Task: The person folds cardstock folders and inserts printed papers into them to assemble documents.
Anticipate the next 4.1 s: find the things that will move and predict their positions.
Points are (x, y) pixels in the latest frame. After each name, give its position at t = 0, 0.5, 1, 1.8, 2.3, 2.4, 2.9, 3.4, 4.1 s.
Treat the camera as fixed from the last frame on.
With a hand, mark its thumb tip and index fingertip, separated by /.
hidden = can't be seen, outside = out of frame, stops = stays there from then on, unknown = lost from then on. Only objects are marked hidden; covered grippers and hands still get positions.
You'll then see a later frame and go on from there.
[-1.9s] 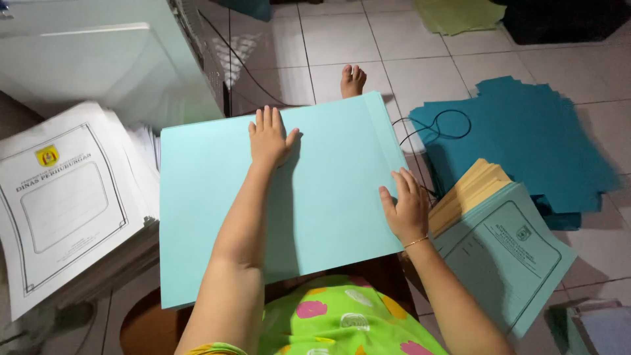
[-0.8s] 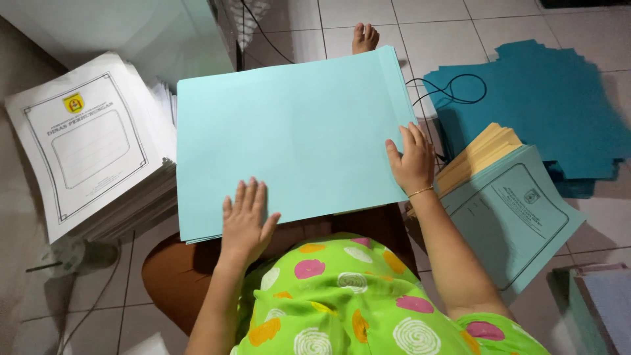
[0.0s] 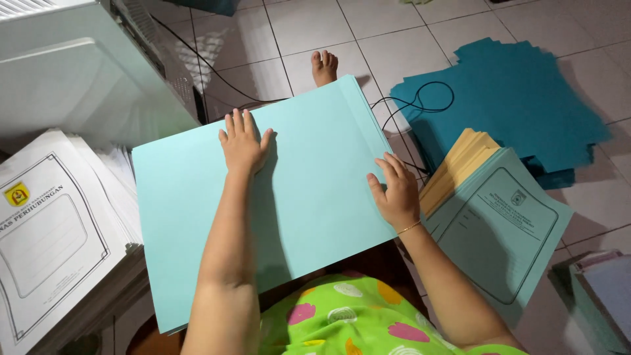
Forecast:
light blue printed cardstock folder: (496, 232) (496, 232) (496, 232) (491, 230) (588, 193) (607, 177) (312, 170) (320, 181) (255, 203)
left hand: (272, 130)/(247, 113) (194, 288)/(154, 276) (376, 286)/(366, 241) (411, 256)/(409, 249) (474, 249)/(458, 221) (469, 243)/(458, 210) (291, 252)/(275, 234) (325, 268)/(289, 253) (251, 269)/(253, 260)
right hand: (368, 176)/(376, 161) (367, 175)/(375, 164) (423, 231)/(429, 222) (515, 298)/(525, 294) (608, 300)/(626, 289) (629, 297)/outside (392, 215)/(399, 196) (392, 227)/(391, 189) (371, 215)/(392, 188)

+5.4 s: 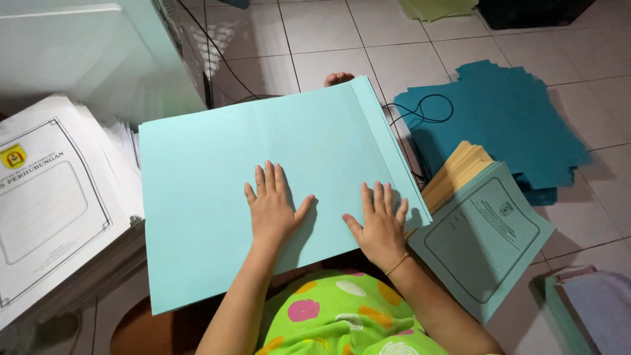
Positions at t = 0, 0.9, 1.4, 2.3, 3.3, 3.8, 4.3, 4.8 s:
left hand: (315, 196)/(278, 167) (314, 195)/(278, 167) (313, 197)/(278, 169) (305, 191)/(275, 167) (286, 185)/(269, 166) (288, 190)/(269, 169) stops
right hand: (344, 214)/(363, 185) (366, 185)/(395, 164) (334, 106)/(360, 92) (346, 146)/(370, 124) (342, 221)/(361, 191) (352, 168)/(375, 144) (348, 153)/(374, 133) (334, 109)/(359, 93)

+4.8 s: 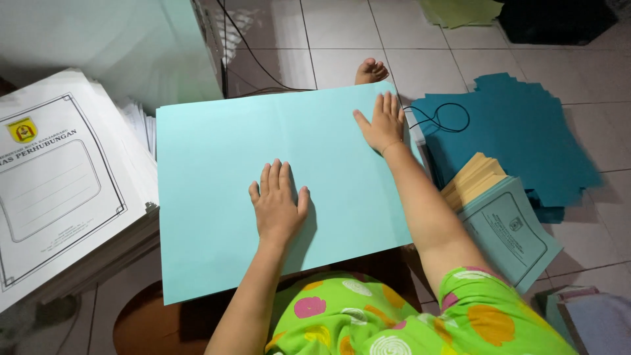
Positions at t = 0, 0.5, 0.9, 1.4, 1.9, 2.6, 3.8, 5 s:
right hand: (354, 110)/(380, 96) (386, 206)/(415, 186) (324, 257)/(332, 214) (307, 280)/(309, 230) (363, 140)/(388, 125) (382, 207)/(415, 186) (327, 267)/(332, 222) (359, 108)/(380, 91)

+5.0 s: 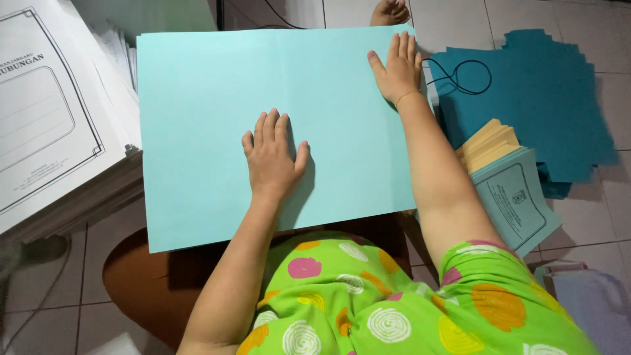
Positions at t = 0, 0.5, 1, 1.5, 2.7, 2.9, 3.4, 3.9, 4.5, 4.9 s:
left hand: (303, 144)/(283, 117) (302, 142)/(282, 115) (303, 143)/(283, 116) (305, 144)/(284, 116) (319, 149)/(292, 114) (336, 179)/(337, 133) (316, 81)/(301, 36) (317, 215)/(332, 173) (334, 185)/(312, 146) (229, 211)/(177, 191)
right hand: (372, 52)/(397, 33) (394, 173)/(427, 148) (364, 33)/(391, 16) (386, 157)/(417, 135) (396, 179)/(418, 154) (397, 143)/(421, 117) (394, 144)/(418, 118) stops

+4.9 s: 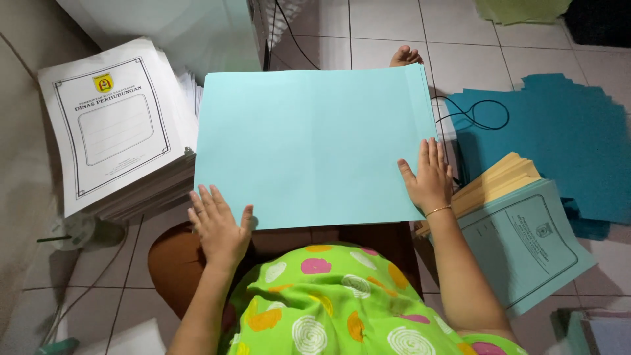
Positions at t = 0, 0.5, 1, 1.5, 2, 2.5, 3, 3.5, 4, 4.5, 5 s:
left hand: (254, 206)/(216, 186) (243, 216)/(204, 194) (331, 121)/(321, 91) (331, 253)/(342, 205) (340, 100)/(319, 79) (244, 210)/(221, 183) (286, 207)/(255, 182) (320, 232)/(328, 189) (337, 127)/(327, 100) (335, 147)/(338, 115) (345, 214)/(341, 175)

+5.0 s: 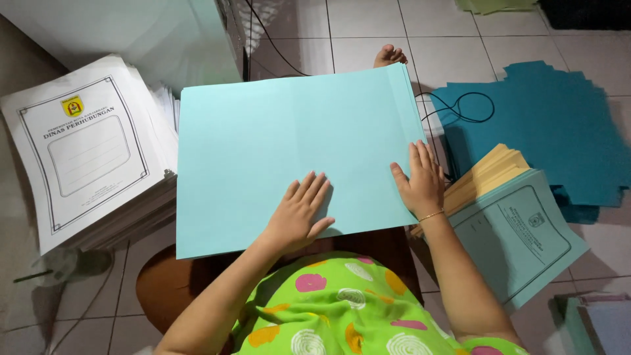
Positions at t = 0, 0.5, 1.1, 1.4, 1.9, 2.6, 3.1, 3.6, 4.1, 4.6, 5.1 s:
left hand: (335, 224)/(329, 184) (281, 225)/(241, 199) (298, 252)/(276, 206) (321, 154)/(308, 119) (335, 237)/(334, 194) (339, 207)/(329, 172) (267, 226)/(228, 204) (273, 241)/(240, 208) (314, 110)/(296, 87) (338, 241)/(335, 197) (321, 120)/(300, 95)

